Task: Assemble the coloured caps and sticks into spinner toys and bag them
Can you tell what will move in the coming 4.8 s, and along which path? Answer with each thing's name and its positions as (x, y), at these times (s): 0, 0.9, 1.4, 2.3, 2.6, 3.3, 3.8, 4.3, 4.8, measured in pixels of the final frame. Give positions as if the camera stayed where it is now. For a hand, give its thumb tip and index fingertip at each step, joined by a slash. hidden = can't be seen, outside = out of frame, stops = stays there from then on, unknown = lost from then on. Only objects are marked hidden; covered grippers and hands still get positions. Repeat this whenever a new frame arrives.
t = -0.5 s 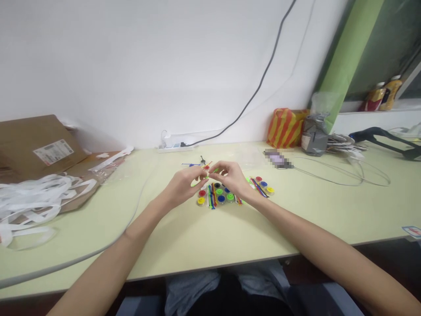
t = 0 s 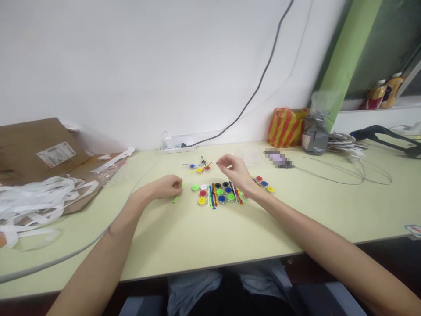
green arrow stick: (176, 198) (188, 202) stops
red round cap: (207, 168) (207, 168) (207, 168) hidden hidden (205, 163) (208, 161) (210, 174) (190, 170)
red arrow stick: (210, 164) (210, 164) (210, 164) hidden hidden hidden (205, 155) (211, 174) (220, 168)
left hand: (178, 192)/(174, 191) (189, 197)/(181, 196) (187, 184)/(181, 185) (190, 177)/(187, 182) (189, 176)/(186, 181) (190, 176)/(187, 181) (200, 171)/(197, 163) (211, 175)/(209, 180) (192, 174)/(193, 172)
right hand: (222, 168)/(217, 165) (224, 168)/(218, 171) (225, 170)/(217, 171) (206, 168)/(204, 169) (207, 167)/(204, 166) (208, 164)/(201, 159) (207, 159)/(207, 158) (209, 174)/(213, 173) (216, 169)/(221, 169)

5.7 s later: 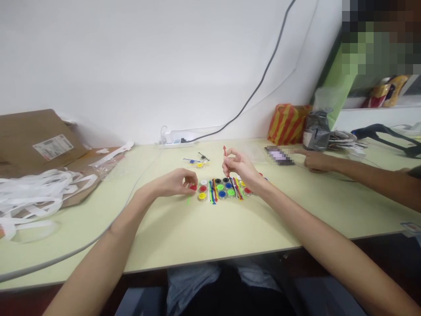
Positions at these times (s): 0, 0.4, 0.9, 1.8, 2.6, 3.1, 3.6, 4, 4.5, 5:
red arrow stick: (226, 158) (227, 159) (226, 158) (198, 167) (179, 193) (183, 197) (183, 197) (184, 197) stops
left hand: (195, 192)/(195, 190) (196, 192)/(194, 190) (199, 191)/(195, 188) (199, 181)/(188, 189) (183, 190)/(175, 194) (189, 191)/(179, 194) (192, 187)/(179, 190) (192, 189)/(179, 194) (193, 190)/(183, 196) (191, 193)/(182, 196)
right hand: (223, 158)/(227, 159) (223, 157)/(227, 159) (223, 157)/(226, 160) (214, 169)/(212, 163) (221, 167)/(217, 166) stops

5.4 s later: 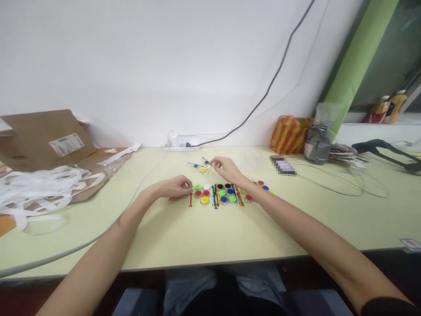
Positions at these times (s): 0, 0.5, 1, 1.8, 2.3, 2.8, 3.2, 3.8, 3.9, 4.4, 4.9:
yellow round cap: (203, 169) (209, 169) (216, 168) (195, 182) (198, 197) stops
yellow arrow stick: (204, 169) (211, 166) (219, 164) (227, 166) (229, 166) (231, 165) stops
left hand: (195, 194)/(186, 198) (193, 170)/(191, 171) (218, 173)/(215, 173) (200, 186)/(199, 184) (202, 202)/(204, 198) (200, 200)/(202, 196) (201, 198)/(204, 196) (198, 201)/(202, 197) stops
right hand: (216, 166)/(210, 165) (201, 165)/(199, 164) (217, 170)/(221, 170) (224, 165)/(230, 167) (226, 164)/(232, 166) (227, 163)/(233, 166) stops

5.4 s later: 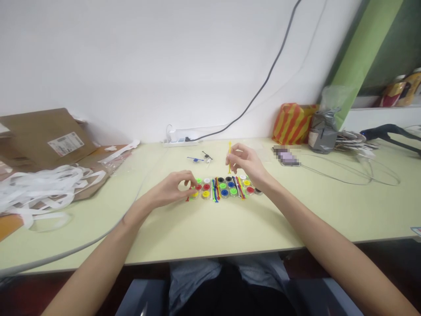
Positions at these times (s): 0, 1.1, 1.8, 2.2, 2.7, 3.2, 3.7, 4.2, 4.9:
yellow arrow stick: (230, 155) (214, 169) (182, 188) (178, 193) (186, 189) (187, 192) stops
left hand: (197, 192)/(197, 190) (214, 179)/(212, 187) (184, 188)/(174, 190) (184, 189)/(179, 189) (185, 189)/(179, 189) (186, 185)/(180, 187) (189, 189)/(181, 190) (192, 182)/(184, 186) (192, 164)/(188, 150)
right hand: (226, 156)/(232, 158) (210, 170)/(214, 178) (225, 162)/(222, 164) (226, 162)/(222, 163) (226, 162)/(222, 163) (227, 162)/(222, 163) (228, 163)/(222, 163) (222, 157)/(217, 154) (190, 157)/(190, 157)

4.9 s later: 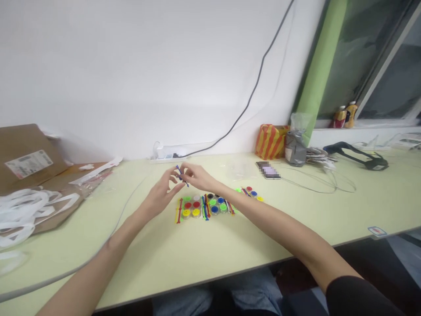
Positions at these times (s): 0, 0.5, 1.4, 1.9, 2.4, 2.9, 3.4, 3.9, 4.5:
blue round cap: (181, 176) (178, 182) (174, 191) (173, 199) stops
blue arrow stick: (182, 176) (221, 171) (229, 171) (226, 173) (216, 186) (191, 187) (163, 217) (170, 222) (193, 178)
left hand: (184, 182)/(180, 169) (198, 180)/(200, 182) (175, 193)/(175, 192) (174, 203)/(174, 200) (185, 185)/(186, 185) (194, 191)/(193, 191) (168, 217)/(152, 224) (172, 220)/(159, 228) (190, 184)/(187, 191)
right hand: (182, 175)/(182, 176) (218, 177)/(218, 176) (225, 169)/(230, 169) (223, 171)/(228, 172) (214, 178)/(216, 186) (210, 186)/(206, 182) (215, 187)/(211, 187) (215, 188)/(210, 189) (211, 185)/(205, 181)

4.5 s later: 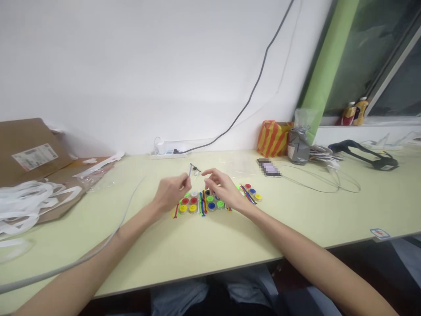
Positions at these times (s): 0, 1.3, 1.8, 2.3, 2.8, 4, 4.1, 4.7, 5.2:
blue arrow stick: (189, 174) (157, 178) (166, 196) (164, 206) (173, 209) stops
left hand: (186, 180)/(183, 187) (161, 177)/(153, 189) (172, 192)/(156, 198) (177, 203)/(156, 209) (184, 199)/(164, 211) (180, 203)/(170, 209) (179, 203)/(170, 209) (168, 193)/(159, 210) (169, 184)/(166, 201)
right hand: (206, 181)/(201, 178) (196, 205)/(187, 207) (216, 186)/(206, 189) (221, 181)/(215, 185) (222, 182)/(215, 187) (221, 183)/(214, 189) (220, 183)/(214, 189) (206, 173)/(201, 164) (194, 165)/(192, 165)

